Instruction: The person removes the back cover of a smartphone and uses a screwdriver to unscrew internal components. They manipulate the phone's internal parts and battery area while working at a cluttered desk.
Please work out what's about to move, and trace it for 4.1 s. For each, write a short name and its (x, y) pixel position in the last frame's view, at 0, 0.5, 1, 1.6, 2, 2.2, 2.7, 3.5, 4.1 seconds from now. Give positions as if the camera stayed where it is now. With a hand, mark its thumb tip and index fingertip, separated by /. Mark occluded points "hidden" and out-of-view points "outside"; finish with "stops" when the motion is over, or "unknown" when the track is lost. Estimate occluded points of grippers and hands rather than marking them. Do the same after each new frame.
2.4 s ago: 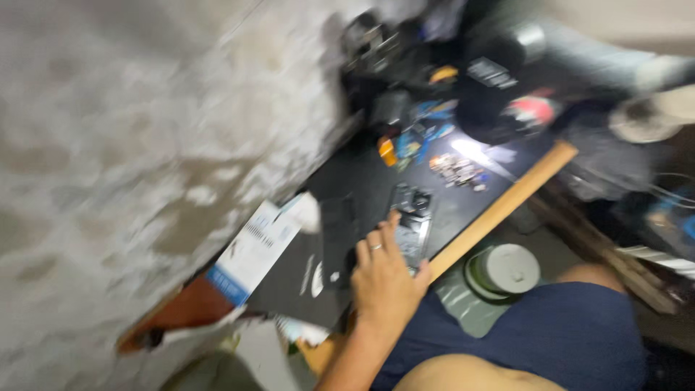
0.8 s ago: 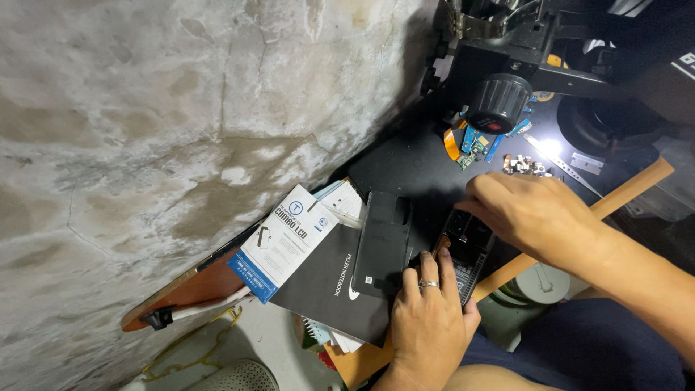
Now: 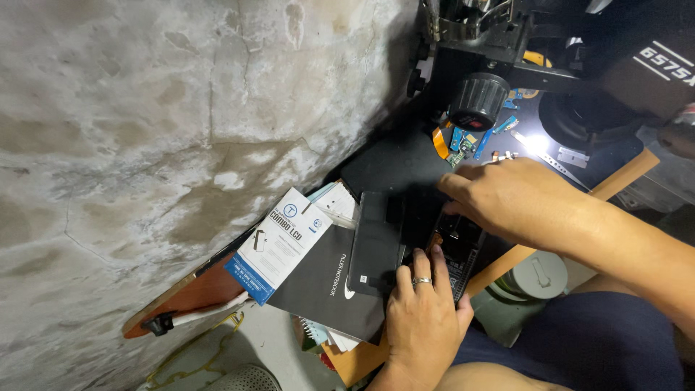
precision screwdriver with red cap: (458, 220) (459, 213) (461, 206) (514, 209) (524, 227) (525, 224) (528, 208) (517, 190) (517, 187)
left hand: (465, 300)/(433, 249) (482, 300)/(445, 244) (478, 290)/(448, 244) (468, 263)/(446, 233) (462, 237)/(459, 233) (455, 233)/(459, 227) (447, 196)/(446, 199) (464, 191)/(466, 184) (466, 186)/(469, 179)
right hand: (458, 208)/(438, 187) (454, 210)/(439, 190) (465, 215)/(456, 194) (503, 217)/(509, 206) (521, 229)/(526, 223) (525, 226)/(529, 219) (530, 206)/(536, 200) (514, 189)/(520, 184) (516, 183)/(524, 178)

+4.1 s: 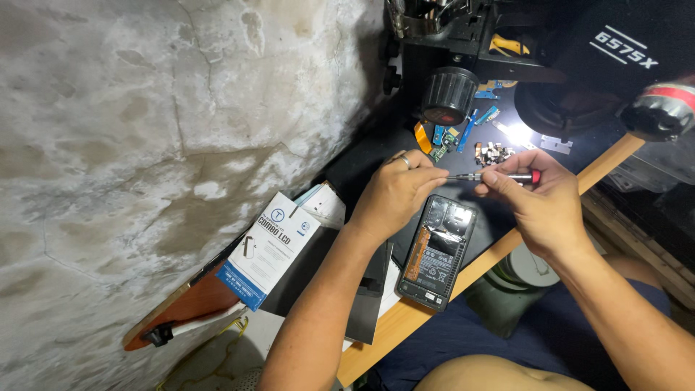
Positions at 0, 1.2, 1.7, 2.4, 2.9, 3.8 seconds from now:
precision screwdriver with red cap: (494, 177) (474, 208) hidden hidden hidden hidden
left hand: (442, 180)/(444, 173) (423, 217)/(417, 215) (462, 282)/(423, 235) stops
right hand: (492, 173)/(501, 168) (463, 216)/(470, 204) (434, 213)/(438, 196) (437, 227)/(426, 210) (440, 235)/(436, 220) (432, 232)/(423, 214)

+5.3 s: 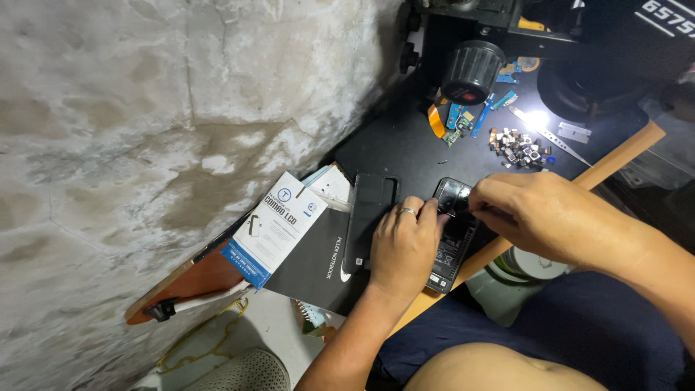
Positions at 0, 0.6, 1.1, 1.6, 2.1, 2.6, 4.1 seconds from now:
left hand: (445, 218)/(433, 205) (447, 220)/(432, 205) (445, 226)/(434, 214) (446, 227)/(435, 215) (447, 228)/(442, 220) (458, 224)/(449, 210) (471, 247)/(450, 216)
right hand: (474, 224)/(475, 205) (467, 217)/(458, 202) (473, 223)/(460, 203) (459, 224)/(446, 204) (470, 229)/(454, 197) (483, 220)/(485, 199) (467, 195)/(462, 171)

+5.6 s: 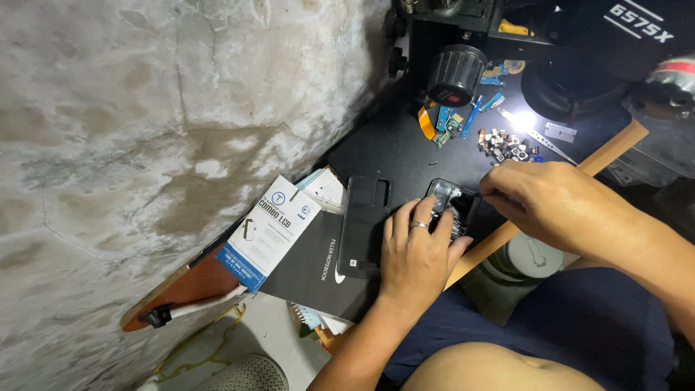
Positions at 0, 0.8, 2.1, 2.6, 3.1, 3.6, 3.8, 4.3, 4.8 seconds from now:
left hand: (467, 241)/(448, 215) (468, 248)/(452, 213) (466, 257)/(445, 223) (466, 258)/(446, 224) (466, 257)/(447, 224) (466, 262)/(448, 224) (460, 262)/(448, 225) (456, 257)/(445, 221) (457, 253)/(443, 217)
right hand: (485, 206)/(485, 189) (475, 207)/(481, 185) (491, 208)/(492, 191) (487, 207)/(494, 192) (484, 201)/(477, 185) (487, 204)/(479, 189) (493, 207)/(483, 186) (483, 208)/(478, 183) (483, 224)/(474, 202)

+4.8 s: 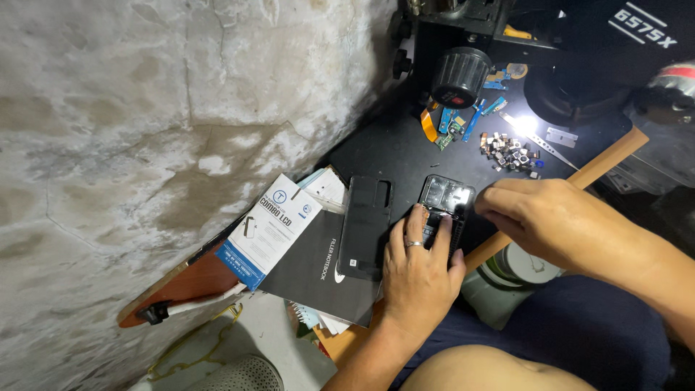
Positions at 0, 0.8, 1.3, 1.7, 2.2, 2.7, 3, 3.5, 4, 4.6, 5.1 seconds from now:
opened black smartphone: (441, 227) (440, 227) (439, 227) (440, 228) (439, 228) (453, 238) (454, 235) (455, 233) stops
precision screwdriver with red cap: hidden hidden hidden hidden hidden (497, 208) (512, 213) (538, 207) (502, 200) hidden hidden
left hand: (458, 255)/(445, 219) (458, 255)/(445, 219) (458, 256)/(446, 221) (459, 256)/(448, 222) (459, 257)/(445, 222) (453, 257)/(450, 227) (441, 247)/(465, 224) (452, 263)/(442, 218) (454, 263)/(455, 225) (454, 264)/(456, 225) (460, 253)/(449, 218)
right hand: (485, 225)/(476, 204) (484, 228)/(478, 209) (475, 231)/(458, 204) (481, 224)/(462, 204) (483, 227)/(468, 203) (503, 221)/(499, 203) (521, 225)/(521, 208) (524, 218)/(533, 202) (493, 214)/(501, 200) (479, 216)/(468, 191) (467, 200)/(470, 186)

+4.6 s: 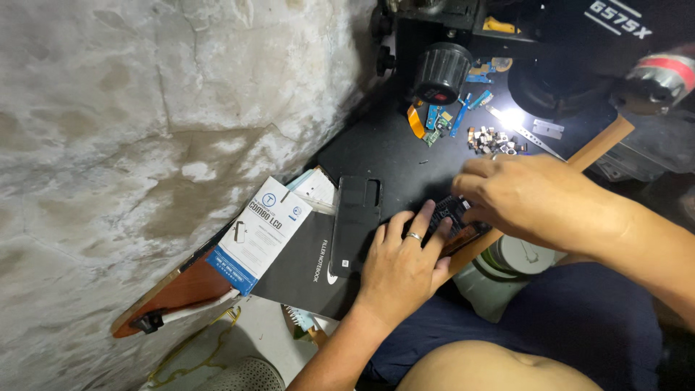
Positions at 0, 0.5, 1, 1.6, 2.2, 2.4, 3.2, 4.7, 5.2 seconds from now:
left hand: (446, 262)/(447, 222) (452, 250)/(439, 216) (450, 248)/(442, 209) (457, 225)/(441, 208) (468, 238)/(443, 199) stops
right hand: (469, 213)/(457, 187) (456, 197)/(459, 183) (458, 203)/(442, 185) (470, 202)/(464, 185) (472, 196)/(463, 182) (454, 190)/(447, 174) (460, 187)/(453, 171) (473, 205)/(468, 192) (471, 202)/(458, 183)

